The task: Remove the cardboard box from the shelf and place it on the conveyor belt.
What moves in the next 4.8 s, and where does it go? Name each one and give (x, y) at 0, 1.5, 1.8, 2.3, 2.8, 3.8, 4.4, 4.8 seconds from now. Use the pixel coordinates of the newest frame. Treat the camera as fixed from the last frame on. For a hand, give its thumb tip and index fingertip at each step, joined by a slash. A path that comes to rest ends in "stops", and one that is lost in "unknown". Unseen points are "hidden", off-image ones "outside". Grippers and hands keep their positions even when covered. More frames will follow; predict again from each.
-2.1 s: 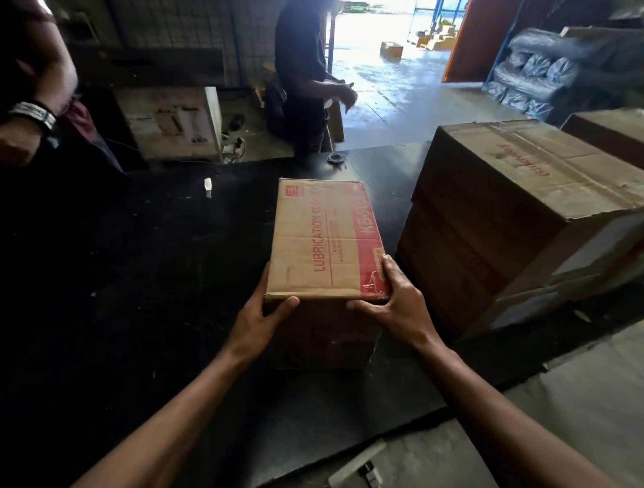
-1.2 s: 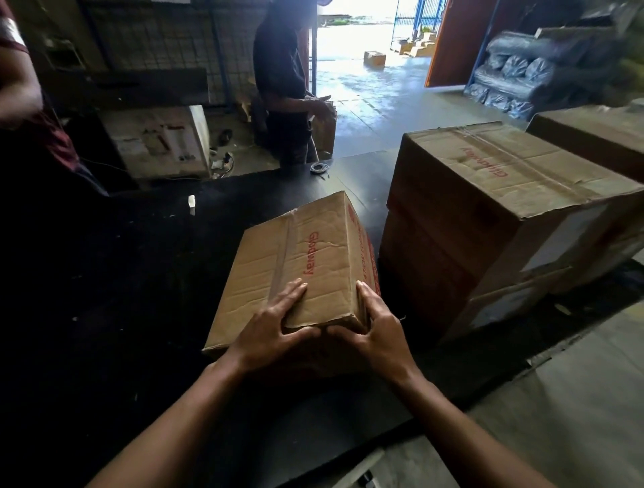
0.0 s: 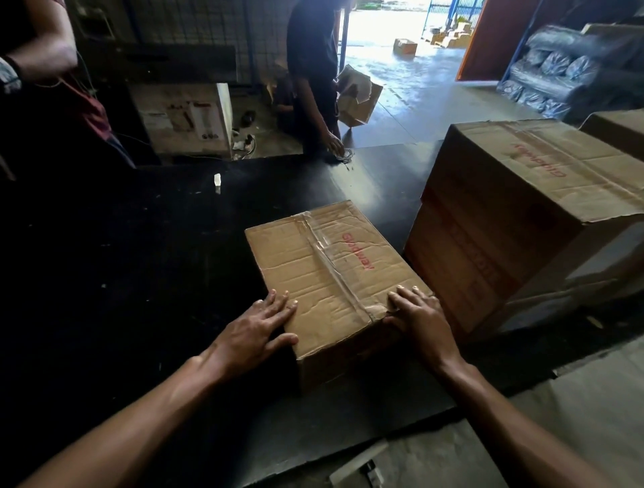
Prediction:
cardboard box with red Glodway print: (337, 287) (339, 280) (339, 278) (331, 277) (338, 273) (376, 284) (412, 293) (415, 294)
left hand: (296, 337)/(294, 297) (278, 330)/(284, 297) (288, 336)/(293, 294) (276, 307)/(283, 268) (290, 296)/(283, 265) (350, 341)/(322, 298) (388, 347)/(351, 307) (387, 348)/(352, 307)
right hand: (386, 320)/(390, 293) (384, 322)/(392, 291) (382, 316)/(388, 287) (344, 336)/(382, 299) (355, 343)/(382, 298) (441, 317)/(446, 286) (476, 321)/(473, 294) (481, 327)/(476, 298)

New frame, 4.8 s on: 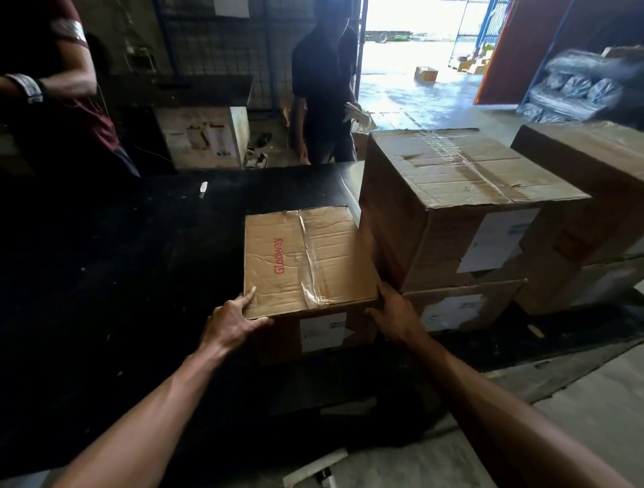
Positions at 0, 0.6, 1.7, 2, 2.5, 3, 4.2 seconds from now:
left hand: (273, 321)/(252, 285) (314, 307)/(293, 285) unknown
right hand: (369, 311)/(373, 287) (375, 321)/(379, 302) unknown

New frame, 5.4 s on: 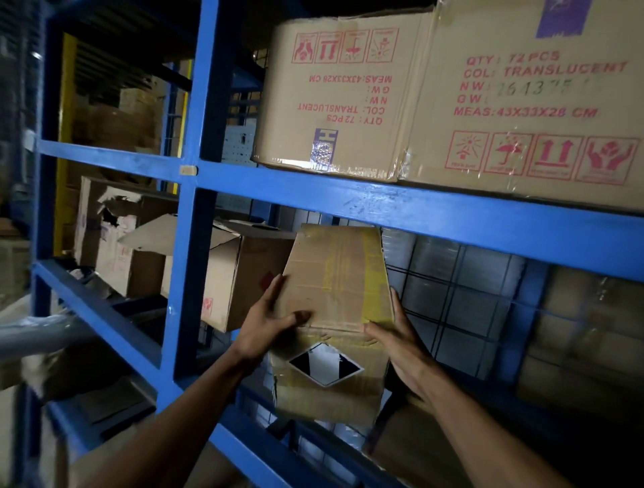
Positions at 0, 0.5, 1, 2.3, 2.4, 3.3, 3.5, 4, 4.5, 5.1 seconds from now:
cardboard box with diamond hazard label: (332, 317) (341, 386) hidden hidden hidden hidden hidden hidden hidden hidden
left hand: (307, 317)/(292, 274) (352, 412)/(260, 324) unknown
right hand: (359, 330)/(388, 288) (431, 424)/(414, 314) unknown

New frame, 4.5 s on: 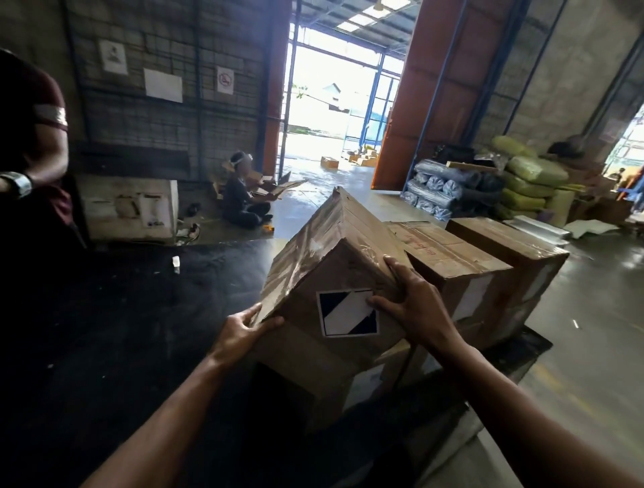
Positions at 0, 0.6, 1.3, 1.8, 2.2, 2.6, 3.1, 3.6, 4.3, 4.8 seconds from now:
cardboard box with diamond hazard label: (330, 282) (331, 315) (346, 292) (331, 291) (319, 287) (312, 294) (303, 287) (299, 284) (318, 283) (367, 287)
left hand: (284, 323)/(270, 307) (293, 332)/(281, 302) (348, 336)/(319, 291) (287, 274)/(286, 247) (275, 271)/(266, 249) (260, 281)/(263, 264) (277, 320)/(269, 288) (251, 280)/(244, 252) (268, 295)/(258, 268) (334, 308)/(317, 284)
right hand: (368, 298)/(385, 253) (385, 332)/(408, 298) (382, 324)/(411, 294) (345, 338)/(384, 299) (351, 325)/(394, 297) (372, 310)/(406, 287) (334, 311)/(375, 288) (312, 333)/(353, 296) (366, 313)/(392, 285) (417, 301)/(423, 274)

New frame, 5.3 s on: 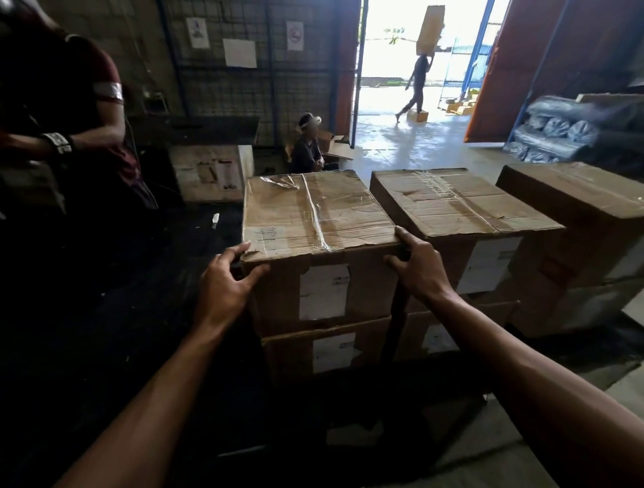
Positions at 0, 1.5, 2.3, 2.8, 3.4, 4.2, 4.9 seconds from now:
cardboard box with diamond hazard label: (320, 247) (318, 240) (323, 206) hidden hidden hidden hidden
left hand: (269, 268)/(251, 244) (272, 243)/(249, 219) (186, 180)/(228, 132) unknown
right hand: (386, 261)/(397, 228) (367, 230)/(388, 207) (472, 216)/outside unknown

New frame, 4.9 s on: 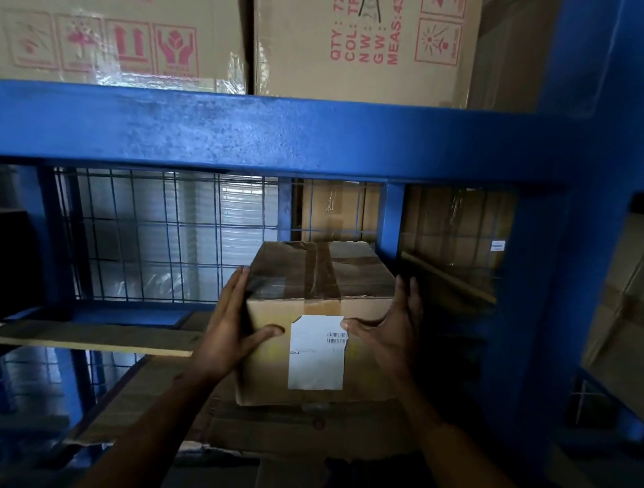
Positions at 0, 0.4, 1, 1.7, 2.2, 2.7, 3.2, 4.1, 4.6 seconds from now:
cardboard box with diamond hazard label: (318, 320) (318, 300) (298, 296) (283, 323) hidden hidden hidden hidden hidden
left hand: (281, 328)/(252, 265) (280, 332)/(266, 264) (254, 348)/(242, 293) outside unknown
right hand: (342, 321)/(401, 273) (321, 365)/(359, 302) (323, 355)/(341, 308) outside/(47, 440) unknown

